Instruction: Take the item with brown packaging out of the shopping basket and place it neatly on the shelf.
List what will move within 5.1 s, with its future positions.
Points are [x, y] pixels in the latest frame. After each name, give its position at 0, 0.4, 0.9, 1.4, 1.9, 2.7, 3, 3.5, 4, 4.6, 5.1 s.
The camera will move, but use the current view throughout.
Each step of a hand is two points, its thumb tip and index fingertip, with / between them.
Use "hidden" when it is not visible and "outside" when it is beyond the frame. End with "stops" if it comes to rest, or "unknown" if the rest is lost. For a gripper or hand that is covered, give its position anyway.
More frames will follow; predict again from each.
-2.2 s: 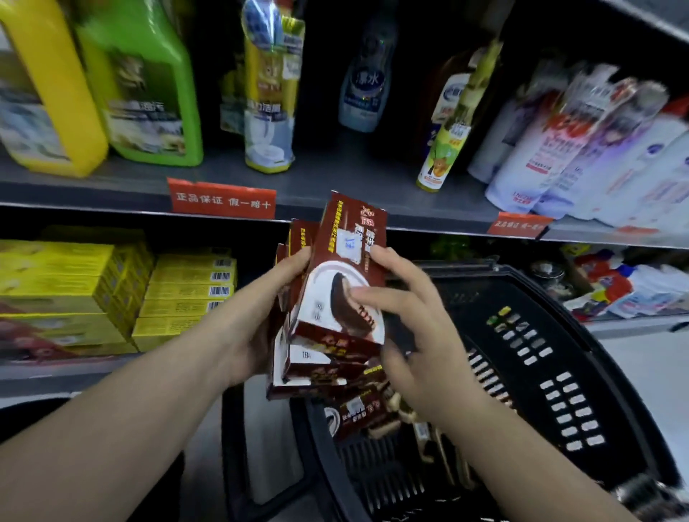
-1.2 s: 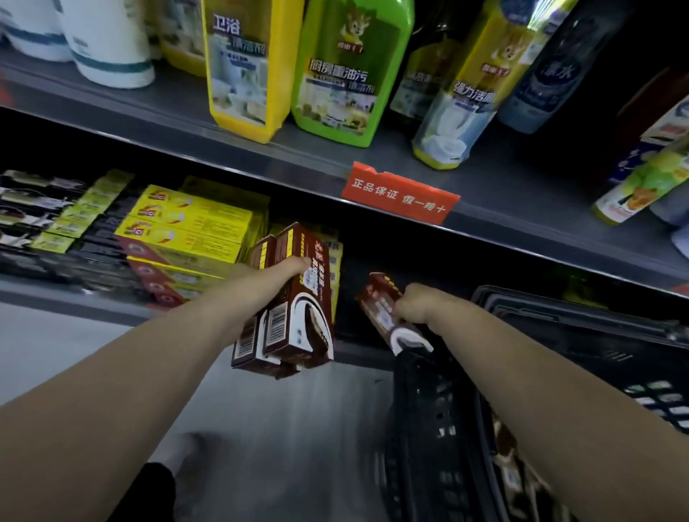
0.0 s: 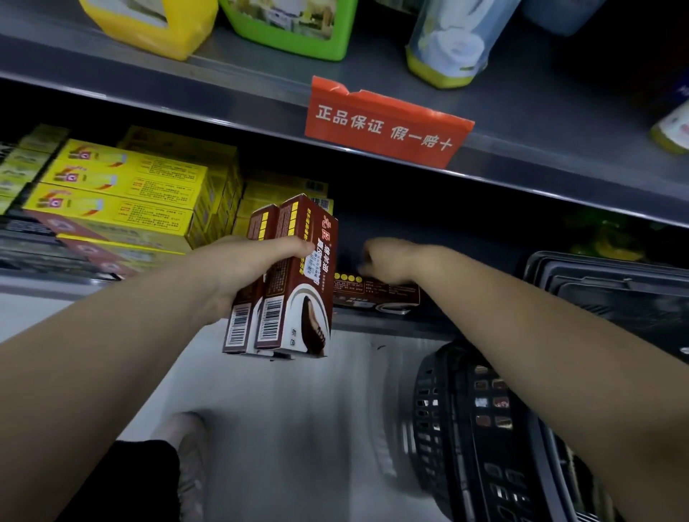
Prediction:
brown shoe polish box: [299, 278] [352, 253] [361, 264] [383, 271] stops
brown shoe polish box: [252, 285] [287, 281] [272, 268] [297, 265] [367, 232] [394, 257] [376, 250] stops
brown shoe polish box: outside outside outside outside outside outside outside [484, 394] [639, 457] outside outside
left hand: [320, 248]/[296, 260] [293, 228]/[294, 257] [283, 225]/[277, 241] [296, 227]/[291, 239] [317, 232]/[292, 210] [401, 257]/[403, 239] [613, 360]/[610, 325] [624, 400]/[630, 383] [618, 373]/[627, 330] [635, 312]/[611, 287] [626, 316]/[595, 294]
right hand: [355, 270]/[362, 256] [339, 233]/[336, 250] [355, 266]/[350, 245] [332, 242]/[339, 242] [351, 200]/[364, 192] [388, 258]/[384, 219] [567, 276]/[565, 266] [482, 411]/[515, 378] [584, 369]/[566, 358] [506, 364]/[507, 372] [502, 349]/[487, 361]

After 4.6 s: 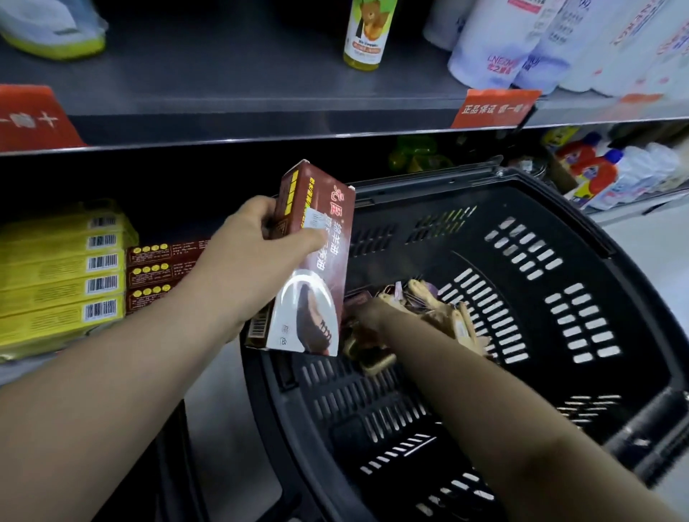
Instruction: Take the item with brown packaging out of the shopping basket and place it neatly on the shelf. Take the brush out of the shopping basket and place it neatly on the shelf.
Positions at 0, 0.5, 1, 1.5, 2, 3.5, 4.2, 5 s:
brown shoe polish box: [307, 262] [297, 265] [248, 301] [33, 297] outside [147, 195] [170, 215] [179, 213]
brown shoe polish box: [357, 301] [367, 301] [298, 264] [86, 275] [105, 233] [179, 230] stops
left hand: [325, 226]/[309, 211] [317, 234]/[301, 222] [265, 239]/[240, 241] [60, 214]/[81, 238] [8, 251]/[6, 271] [58, 246]/[46, 227] [85, 253]/[89, 235] [370, 320]/[377, 302]
right hand: [345, 310]/[344, 317] [340, 297]/[339, 313] [282, 238]/[277, 201] [71, 275]/[94, 157] [94, 213]/[90, 224] [158, 196]/[162, 169] [197, 230]/[204, 214] [398, 291]/[384, 289]

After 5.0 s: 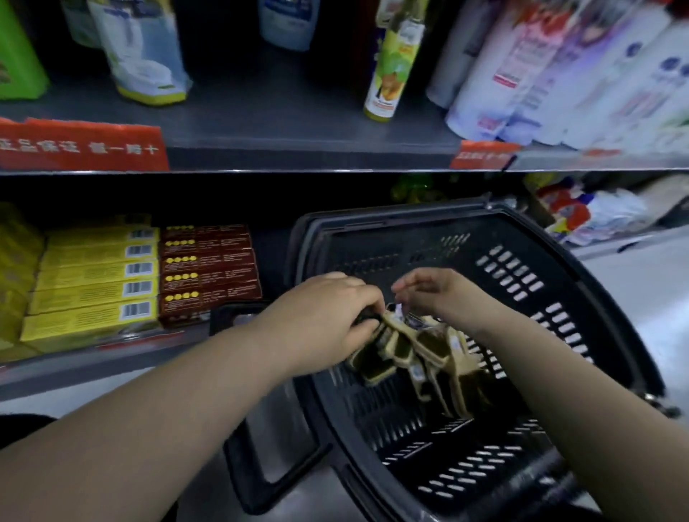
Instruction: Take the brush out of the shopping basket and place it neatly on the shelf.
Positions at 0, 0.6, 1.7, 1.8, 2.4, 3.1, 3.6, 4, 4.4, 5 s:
wooden shoe brush: [418, 338] [418, 338] [384, 296] [382, 300] [390, 292] [386, 286] [372, 278] [377, 272] [374, 277] [370, 279]
wooden shoe brush: hidden hidden [440, 392] [437, 397] [428, 390] [419, 290] [406, 287] [414, 282] [412, 286] [406, 287]
wooden shoe brush: hidden hidden [433, 344] [433, 344] [433, 344] [433, 344] [427, 349] [464, 318] [442, 293] [436, 292]
wooden shoe brush: hidden hidden [482, 330] [482, 330] [482, 330] [482, 330] [482, 330] [482, 330] [482, 330] [441, 357]
left hand: [387, 313]/[392, 302] [409, 320]/[413, 321] [381, 310]/[386, 307] [383, 310]/[389, 303] [389, 308]/[405, 299] [426, 312]/[419, 311] [403, 318]/[405, 307] [412, 291]/[413, 290] [430, 325]/[417, 303] [416, 309]/[412, 305]
right hand: [404, 300]/[393, 297] [431, 350]/[421, 324] [456, 369]/[453, 343] [465, 388]/[461, 356] [449, 377]/[438, 365] [445, 284]/[443, 252] [423, 359]/[428, 346] [478, 304]/[456, 287] [448, 275]/[438, 267] [428, 335]/[427, 327]

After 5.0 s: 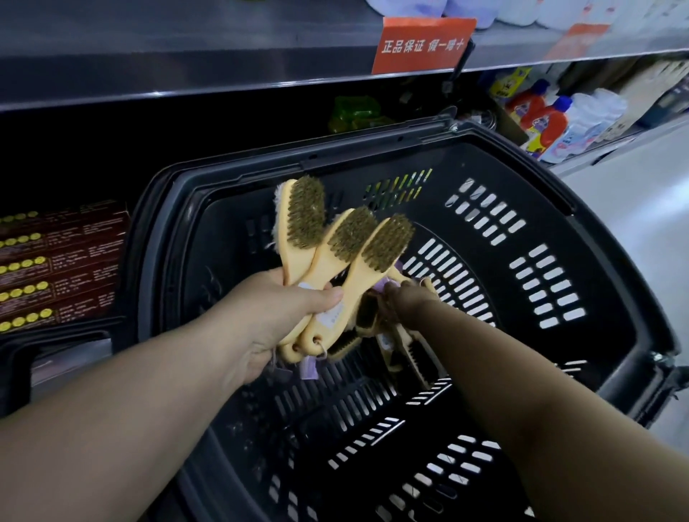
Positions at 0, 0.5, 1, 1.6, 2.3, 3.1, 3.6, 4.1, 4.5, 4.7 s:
wooden shoe brush: [298, 250] [293, 235] [258, 229] [260, 236] [255, 242] [213, 191] [190, 180] [220, 242] [205, 213] [216, 209]
wooden shoe brush: [328, 264] [335, 240] [309, 221] [302, 251] [294, 257] [259, 223] [241, 210] [268, 257] [253, 243] [260, 241]
wooden shoe brush: [361, 274] [376, 245] [351, 214] [306, 220] [302, 228] [263, 183] [238, 161] [267, 219] [265, 211] [277, 208]
wooden shoe brush: [401, 328] [456, 245] [376, 272] [338, 232] [335, 266] [297, 220] [269, 208] [318, 268] [298, 275] [307, 262]
wooden shoe brush: hidden hidden hidden [320, 416] hidden hidden [363, 392] [381, 380] [390, 373] [379, 368]
left hand: [345, 294]/[340, 287] [362, 267]/[350, 257] [366, 269]/[351, 241] [379, 285]/[365, 264] [376, 288]/[346, 252] [324, 248]/[276, 203] [309, 232]/[263, 199] [336, 270]/[293, 250] [319, 266]/[263, 236] [320, 268]/[269, 230]
right hand: [386, 299]/[387, 288] [479, 263]/[468, 257] [377, 291]/[372, 278] [371, 275]/[364, 306] [354, 301]/[374, 315] [350, 261]/[316, 295] [351, 315]/[352, 349] [461, 210]/[463, 254] [356, 326]/[355, 331] [361, 385]/[389, 308]

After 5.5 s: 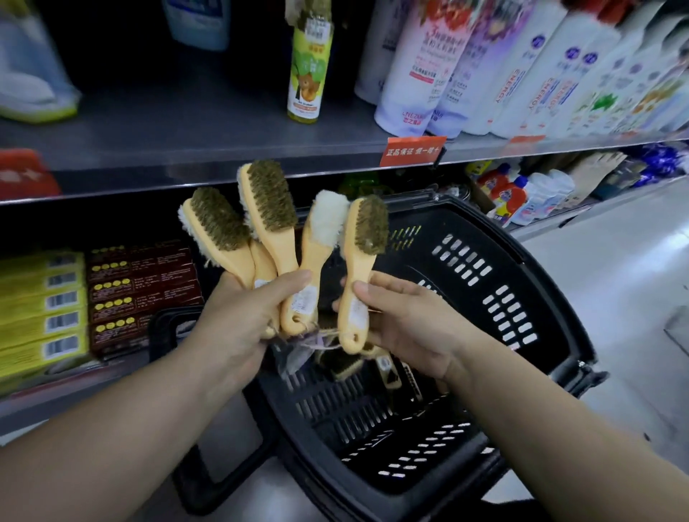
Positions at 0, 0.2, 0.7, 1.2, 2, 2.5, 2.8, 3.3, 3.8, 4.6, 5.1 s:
wooden shoe brush: [229, 250] [138, 273] [32, 324] [88, 309] [75, 307] [86, 312] [107, 300] [126, 306] [138, 305] [155, 291] [169, 290]
wooden shoe brush: [262, 264] [157, 283] [38, 323] [92, 315] [89, 301] [109, 303] [128, 295] [137, 302] [150, 301] [163, 288] [172, 284]
wooden shoe brush: [274, 231] [158, 244] [25, 287] [86, 281] [87, 271] [110, 275] [128, 267] [145, 281] [157, 277] [249, 272] [248, 270]
wooden shoe brush: [314, 256] [210, 261] [86, 296] [131, 294] [125, 282] [148, 285] [163, 276] [233, 272] [210, 266] [227, 273] [227, 273]
wooden shoe brush: [361, 269] [255, 273] [203, 245] [265, 282] [218, 282] [211, 282] stops
left hand: [310, 275]/[287, 252] [194, 287]/[198, 266] [78, 317]/[82, 321] [125, 313]/[103, 317] [129, 286]/[98, 296] [148, 287]/[136, 296] [165, 286]/[153, 286] [160, 302]/[150, 301] [165, 298]/[161, 297] [159, 294]/[156, 292] [164, 292]/[170, 287]
right hand: [351, 290]/[338, 287] [241, 278]/[236, 305] [179, 244]/[165, 249] [252, 286]/[243, 293] [217, 303]/[213, 310] [222, 301]/[220, 304] [162, 287]/[152, 301] [242, 294]/[230, 292] [216, 277]/[203, 286] [248, 293]/[250, 292] [156, 308]/[151, 319]

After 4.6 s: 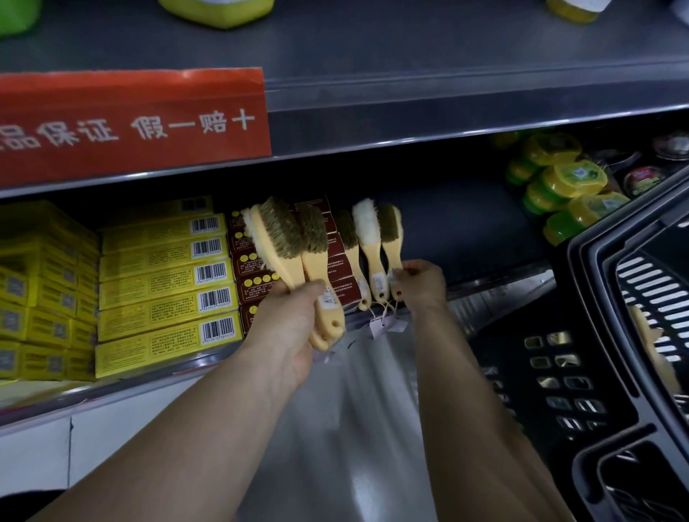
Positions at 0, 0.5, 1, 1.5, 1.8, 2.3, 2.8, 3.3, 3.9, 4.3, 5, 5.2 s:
wooden shoe brush: [285, 258] [299, 259] [318, 263] [337, 265] [353, 253] [438, 242] [435, 223] stops
wooden shoe brush: [317, 267] [328, 264] [432, 240] [417, 242] [417, 234] stops
wooden shoe brush: hidden hidden hidden hidden hidden hidden hidden hidden [615, 339] [571, 324] outside outside
left hand: [324, 280]/[322, 279] [331, 279]/[337, 273] [333, 302]/[347, 282] [353, 296]/[339, 280] [352, 284]/[353, 273] [359, 294]/[363, 282] [392, 287]/[400, 273] outside outside/[681, 313] outside/[687, 326] outside outside
right hand: [393, 273]/[393, 270] [329, 303]/[322, 316] [439, 265]/[429, 272] [418, 260]/[414, 264] [357, 295]/[349, 276] [441, 264]/[445, 267] [451, 235]/[453, 221] [669, 318]/[668, 319] [590, 340]/[586, 323] [575, 342]/[562, 319] outside outside

